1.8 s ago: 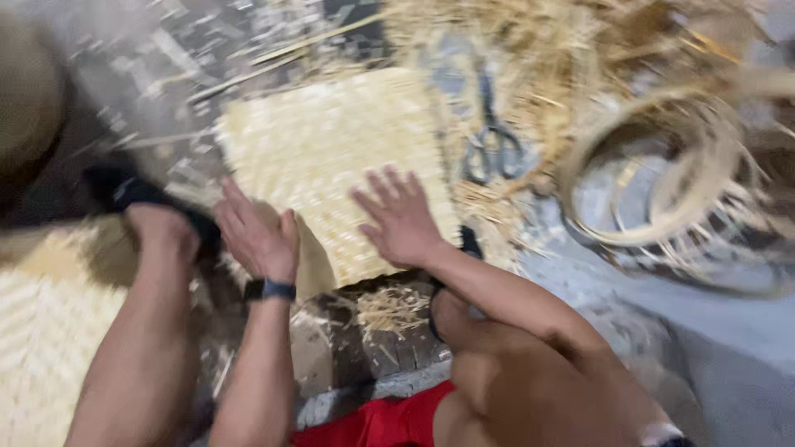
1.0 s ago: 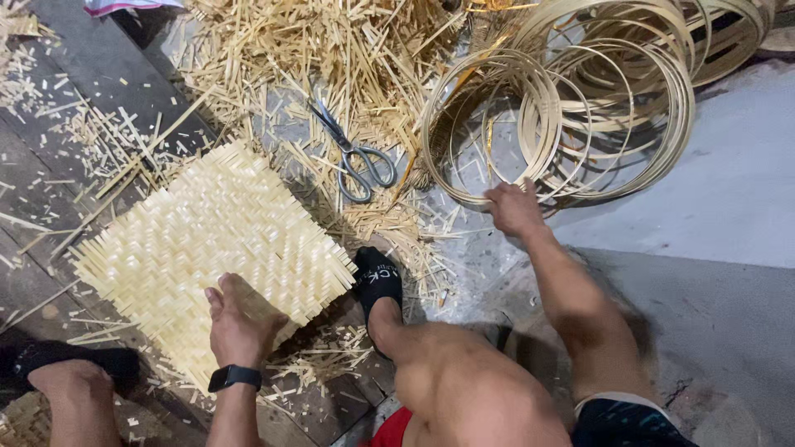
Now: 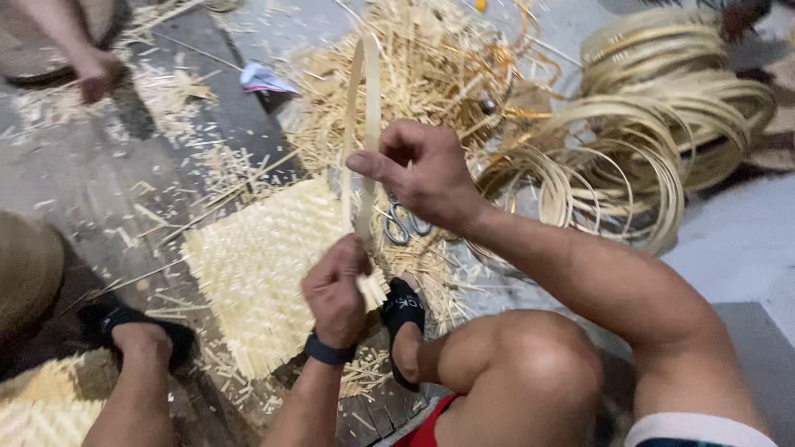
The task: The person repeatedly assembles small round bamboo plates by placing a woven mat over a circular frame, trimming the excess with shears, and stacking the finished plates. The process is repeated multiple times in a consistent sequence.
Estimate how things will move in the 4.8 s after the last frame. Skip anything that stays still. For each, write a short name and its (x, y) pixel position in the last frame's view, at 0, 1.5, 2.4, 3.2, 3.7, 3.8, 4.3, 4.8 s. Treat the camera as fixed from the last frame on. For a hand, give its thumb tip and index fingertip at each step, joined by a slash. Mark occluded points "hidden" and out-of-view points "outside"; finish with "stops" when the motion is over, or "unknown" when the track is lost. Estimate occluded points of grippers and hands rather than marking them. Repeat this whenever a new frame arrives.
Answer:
woven bamboo mat: (280, 273) (280, 273) (280, 273) (280, 273) (279, 239) (276, 239) (274, 249) (283, 255)
thin bamboo hoop: (361, 143) (298, 251) (297, 255) (284, 252) (292, 248) (290, 249) (276, 251) (284, 258)
left hand: (342, 250)/(350, 238) (240, 293)/(233, 294) (244, 299)/(237, 301) (234, 263)/(217, 255) (248, 202)/(253, 200) (247, 203)/(250, 202) (250, 199)/(247, 217) (243, 204)/(248, 210)
right hand: (366, 161)/(386, 170) (359, 225)/(357, 214) (358, 225)/(362, 219) (329, 253)/(329, 227) (283, 314)/(269, 286) (267, 272)/(265, 253) (258, 173)/(271, 180) (292, 184)/(307, 197)

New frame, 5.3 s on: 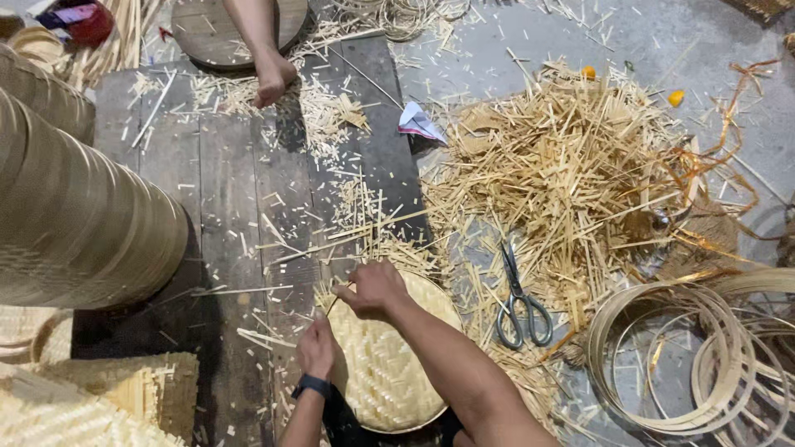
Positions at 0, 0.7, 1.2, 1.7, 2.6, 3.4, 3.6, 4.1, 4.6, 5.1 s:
woven bamboo mat: (388, 356) (391, 357) (392, 367) (388, 333) (392, 370) (399, 385) (396, 370) (398, 369) (401, 370) (395, 366)
thin bamboo hoop: (393, 353) (391, 364) (392, 371) (388, 336) (392, 369) (399, 385) (396, 370) (398, 369) (400, 370) (395, 366)
round wooden mold: hidden hidden hidden (388, 363) (391, 365) (397, 382) (393, 367) (396, 365) (399, 366) (393, 362)
metal shears: (518, 298) (518, 298) (518, 298) (518, 298) (518, 298) (518, 298) (517, 303) (520, 360) (482, 326) (460, 316)
left hand: (321, 312)/(327, 327) (319, 324)/(309, 328) (306, 350)/(304, 358) (290, 339)/(313, 335) (378, 365)/(346, 340) (440, 342)/(377, 324) (443, 358)/(399, 314) (442, 363)/(413, 316) (446, 375)/(423, 322) (431, 390)/(427, 329)
right hand: (331, 289)/(353, 288) (476, 322)/(494, 303) (483, 375)/(492, 358) (478, 312)/(463, 318) (412, 343)/(399, 304) (521, 340)/(544, 325) (515, 344)/(535, 328) (506, 378)/(523, 371) (483, 345)/(504, 335) (479, 335)/(493, 321)

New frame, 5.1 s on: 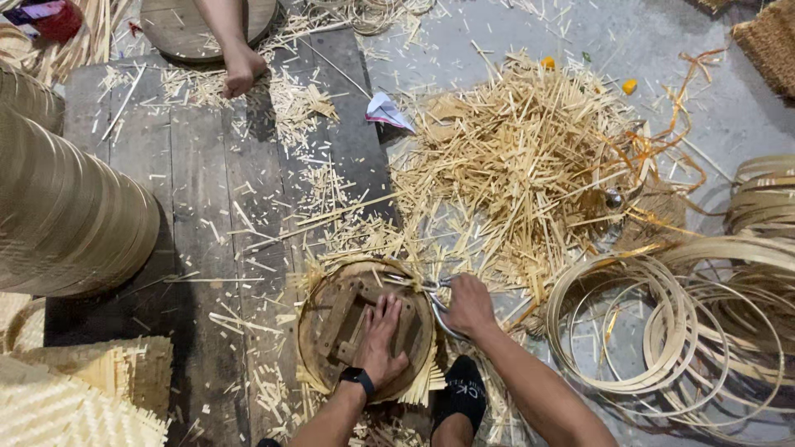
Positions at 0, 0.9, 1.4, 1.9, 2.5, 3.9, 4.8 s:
thin bamboo hoop: (366, 330) (359, 331) (365, 335) (365, 336) (363, 342) stops
round wooden mold: (366, 330) (359, 332) (365, 335) (365, 336) (363, 342) stops
metal shears: (430, 288) (436, 282) (433, 294) (447, 289) (428, 291) (408, 288) (412, 290)
left hand: (402, 354)/(397, 298) (414, 328)/(371, 301) (417, 349)/(381, 310) (409, 372)/(386, 320) (385, 399)/(386, 343) (386, 393)/(384, 327) (408, 361)/(368, 323)
right hand: (448, 305)/(461, 292) (442, 300)/(465, 285) (452, 313)/(466, 305) (461, 303)/(464, 296) (444, 307)/(457, 297) (430, 306)/(444, 290) (434, 305)/(449, 291)

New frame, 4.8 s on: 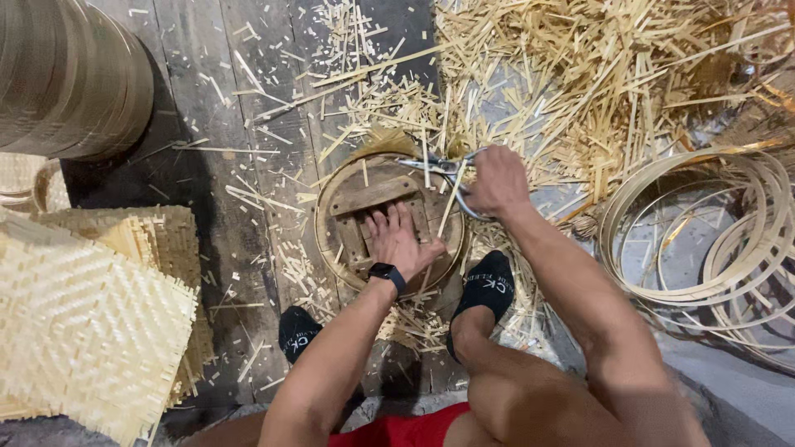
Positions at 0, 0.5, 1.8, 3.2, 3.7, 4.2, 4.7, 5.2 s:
woven bamboo mat: (390, 221) (392, 226) hidden hidden hidden (357, 204) (329, 164) (356, 193)
thin bamboo hoop: (390, 221) (392, 226) (380, 237) (393, 208) (388, 207) (363, 203) (331, 163) (356, 192)
round wooden mold: (390, 223) (392, 228) (380, 237) (393, 208) (389, 207) (388, 198) (466, 237) (366, 189)
metal shears: (450, 169) (454, 174) (529, 160) stops
left hand: (438, 244)/(397, 202) (427, 271)/(407, 215) (389, 239)/(391, 233) (327, 217)/(319, 215) (368, 264)/(356, 267) (345, 225)/(328, 217) (269, 178)/(285, 174) (267, 154)/(266, 155)
right hand: (472, 188)/(492, 173) (485, 191)/(497, 185) (525, 184)/(537, 187) (466, 210)/(469, 205) (458, 218)/(461, 224) (396, 185)/(393, 165) (533, 205)/(489, 191) (458, 229)/(445, 243)

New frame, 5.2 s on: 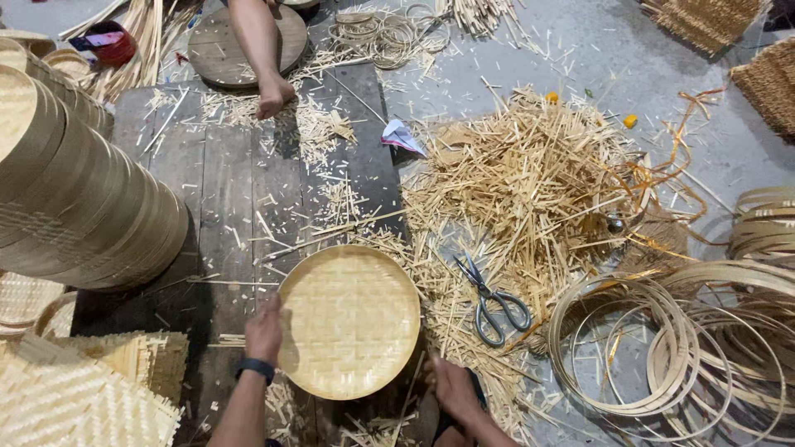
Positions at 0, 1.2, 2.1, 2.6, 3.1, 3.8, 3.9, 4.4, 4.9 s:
woven bamboo mat: (347, 322) (309, 211) outside outside outside stops
thin bamboo hoop: (347, 322) (309, 211) outside outside outside stops
woven bamboo mat: (75, 400) (75, 400) (75, 400) (75, 400) (75, 400) (23, 414) (23, 408) (347, 330) (354, 326)
left hand: (273, 291)/(269, 294) (267, 296)/(275, 279) outside outside (35, 243)/outside (131, 426)/(99, 408) (104, 409)/(83, 382) (384, 400)/(389, 379) (295, 340)/(281, 341)
right hand: (436, 356)/(425, 373) (440, 365)/(443, 365) (436, 350)/(439, 350) (441, 368)/(444, 365) (437, 368)/(440, 366) (434, 370)/(438, 371) (434, 370)/(439, 371) (427, 317)/(425, 312) (428, 324)/(437, 314)

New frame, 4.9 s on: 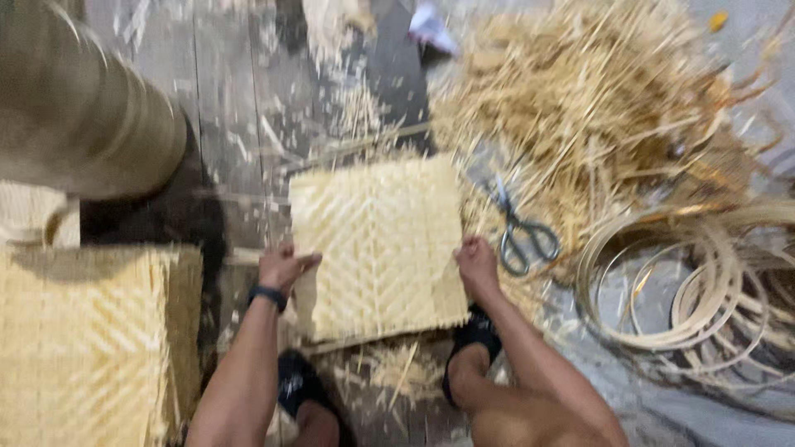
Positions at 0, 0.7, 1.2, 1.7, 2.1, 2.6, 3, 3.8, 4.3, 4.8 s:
woven bamboo mat: (379, 248) (380, 237) (362, 229) (358, 242) (372, 271) stops
thin bamboo hoop: hidden hidden hidden hidden (648, 296) (660, 304) (506, 266) (417, 297) (422, 299) (408, 285)
left hand: (317, 257)/(303, 257) (337, 277)/(330, 274) (313, 251)/(306, 250) (372, 312)/(355, 254) (373, 336)/(351, 269) (368, 335)/(347, 266) (351, 200)/(386, 208) (259, 230)/(275, 267) (274, 227)/(285, 264) (277, 207)/(276, 238)
right hand: (454, 249)/(464, 240) (391, 288)/(382, 251) (387, 280)/(379, 244) (386, 289)/(384, 255) (568, 297)/(595, 287) (619, 336)/(625, 335) (689, 370)/(675, 352) (615, 218)/(558, 244) (599, 212)/(567, 251) (548, 219)/(528, 250)

